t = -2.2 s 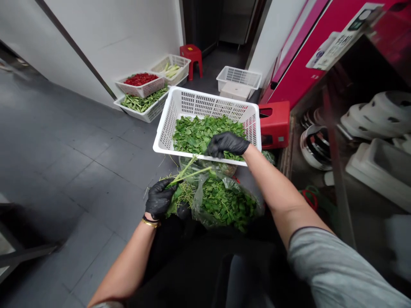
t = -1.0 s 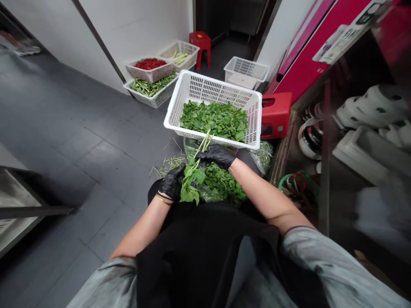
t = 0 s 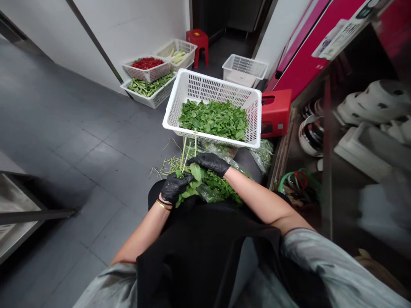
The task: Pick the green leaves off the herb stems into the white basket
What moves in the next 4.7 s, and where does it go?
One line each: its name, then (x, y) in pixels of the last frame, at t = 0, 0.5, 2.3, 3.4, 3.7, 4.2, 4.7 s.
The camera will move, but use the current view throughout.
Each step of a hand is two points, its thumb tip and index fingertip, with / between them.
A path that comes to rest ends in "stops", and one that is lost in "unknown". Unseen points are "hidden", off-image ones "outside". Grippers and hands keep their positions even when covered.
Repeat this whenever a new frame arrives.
small bunch of leafy herb stems: (188, 175) (184, 172) (183, 178) (181, 178) (178, 170) (179, 170) (184, 175)
left hand: (196, 179)/(191, 177) (184, 168)/(187, 170) (186, 173)/(186, 170) (187, 172)/(188, 166) (184, 168)/(184, 165) (181, 166)/(184, 164) (188, 176)/(184, 173)
right hand: (191, 161)/(192, 166) (204, 146)/(204, 151) (192, 156)/(192, 163) (185, 174)/(185, 175) (183, 170)/(182, 172) (188, 166)/(191, 169) (188, 173)/(190, 172)

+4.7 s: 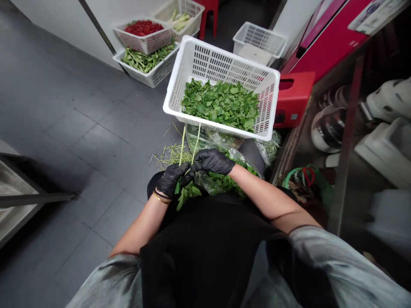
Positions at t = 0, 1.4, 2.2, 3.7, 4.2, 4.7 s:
small bunch of leafy herb stems: (187, 171) (177, 169) (197, 168) (189, 163) (175, 148) hidden
left hand: (192, 173)/(188, 169) (170, 151)/(178, 145) (199, 180)/(199, 174) (186, 152)/(190, 150) (192, 151)/(188, 155) (170, 140)/(185, 150)
right hand: (192, 170)/(194, 167) (196, 141)/(194, 137) (202, 149)/(201, 150) (197, 162)/(202, 161) (192, 157)/(191, 159) (233, 81)/(235, 84)

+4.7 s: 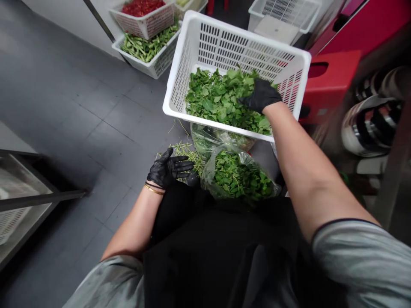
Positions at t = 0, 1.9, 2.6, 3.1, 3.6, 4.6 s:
large bunch of leafy herb stems: hidden hidden hidden (251, 176) (238, 177) (267, 191)
left hand: (172, 147)/(189, 157) (192, 177)/(188, 192) (212, 185)/(212, 185) (239, 193)/(229, 166) (235, 180)/(234, 176) (220, 181)/(223, 171)
right hand: (253, 70)/(254, 73) (226, 174)/(226, 168) (241, 174)/(242, 167) (250, 168)/(250, 161) (240, 177)/(233, 162) (277, 187)/(270, 176)

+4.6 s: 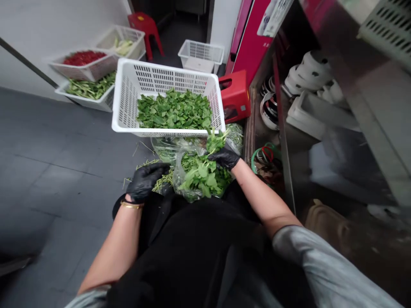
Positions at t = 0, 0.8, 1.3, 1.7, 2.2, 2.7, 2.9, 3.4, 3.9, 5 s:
large bunch of leafy herb stems: (205, 165) (162, 164) (173, 160) (160, 161) (178, 172) (159, 174) (161, 177) (149, 173) (153, 173) (127, 167)
left hand: (168, 169)/(172, 163) (159, 170)/(161, 191) (175, 166)/(170, 169) (164, 165)/(156, 176) (175, 168)/(183, 168) (155, 167)/(159, 166) (158, 170)/(167, 164) (166, 180)/(161, 173) (168, 180)/(162, 175) (145, 168)/(140, 169)
right hand: (207, 158)/(206, 155) (178, 156)/(183, 151) (179, 158)/(192, 158) (198, 163)/(206, 163) (187, 186)/(198, 180) (189, 163)/(190, 162) (185, 173)/(185, 172) (173, 178)/(171, 176) (170, 192)/(174, 188) (152, 161)/(153, 168)

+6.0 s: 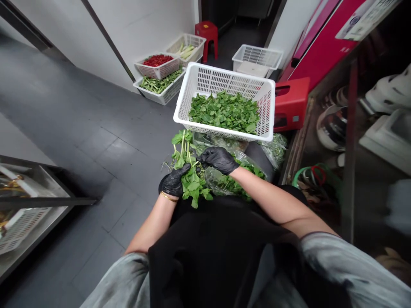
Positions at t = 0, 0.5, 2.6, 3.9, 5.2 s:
large bunch of leafy herb stems: (188, 169) (192, 167) (180, 161) (172, 159) (186, 162)
left hand: (193, 167)/(196, 161) (201, 173)/(200, 162) (188, 158)/(185, 157) (177, 159)/(179, 162) (188, 162)/(186, 153)
right hand: (197, 157)/(200, 161) (200, 165)/(199, 164) (185, 162)/(187, 162) unknown

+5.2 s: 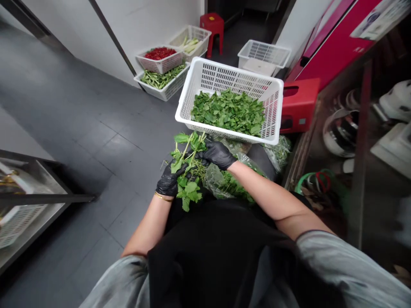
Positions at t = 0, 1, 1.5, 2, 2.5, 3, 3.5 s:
large bunch of leafy herb stems: (188, 167) (193, 154) (198, 142) (198, 143) (198, 144) (201, 152) (199, 153)
left hand: (190, 167)/(188, 157) (198, 154)/(195, 153) (205, 139)/(202, 139) (205, 138)/(204, 139) (206, 139)/(205, 140) (209, 147)/(204, 142) (206, 150)/(203, 145)
right hand: (191, 155)/(196, 153) (208, 128)/(210, 122) unknown

